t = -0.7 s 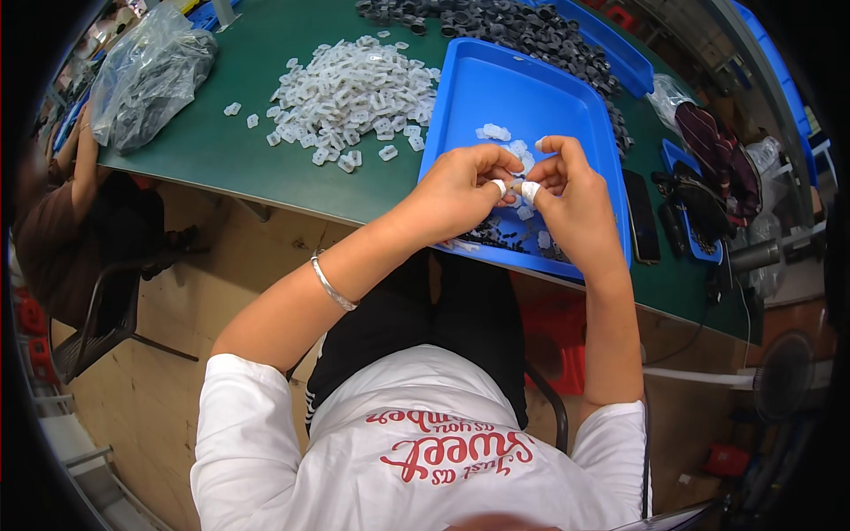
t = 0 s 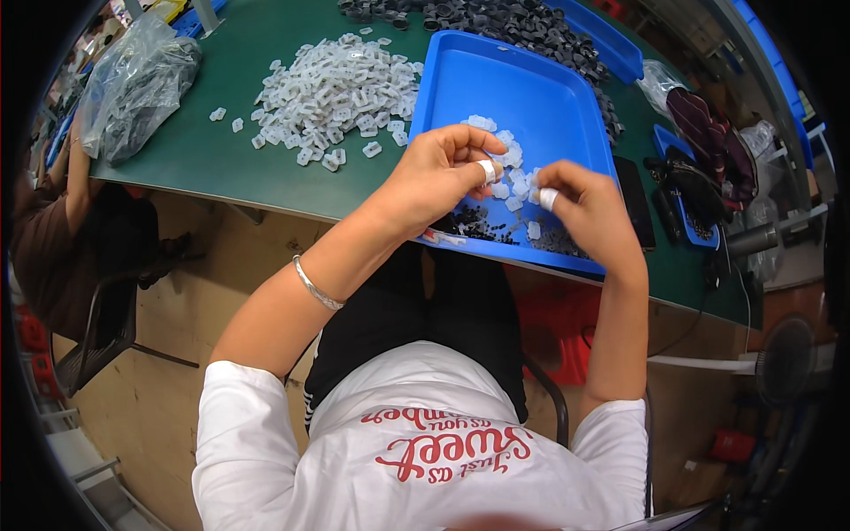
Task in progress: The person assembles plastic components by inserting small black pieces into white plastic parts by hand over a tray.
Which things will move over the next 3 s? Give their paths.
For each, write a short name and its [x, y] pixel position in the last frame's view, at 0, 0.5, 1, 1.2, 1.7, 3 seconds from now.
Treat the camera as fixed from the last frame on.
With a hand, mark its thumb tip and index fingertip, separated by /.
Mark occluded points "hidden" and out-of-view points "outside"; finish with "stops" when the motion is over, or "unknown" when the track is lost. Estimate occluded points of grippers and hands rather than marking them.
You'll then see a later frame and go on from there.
left hand: [499, 169]/[501, 154] [498, 163]/[499, 159] [494, 159]/[497, 154] stops
right hand: [548, 199]/[542, 189] [527, 222]/[521, 217] [521, 214]/[521, 211] [519, 208]/[517, 205] [520, 169]/[514, 161] [507, 162]/[508, 160]

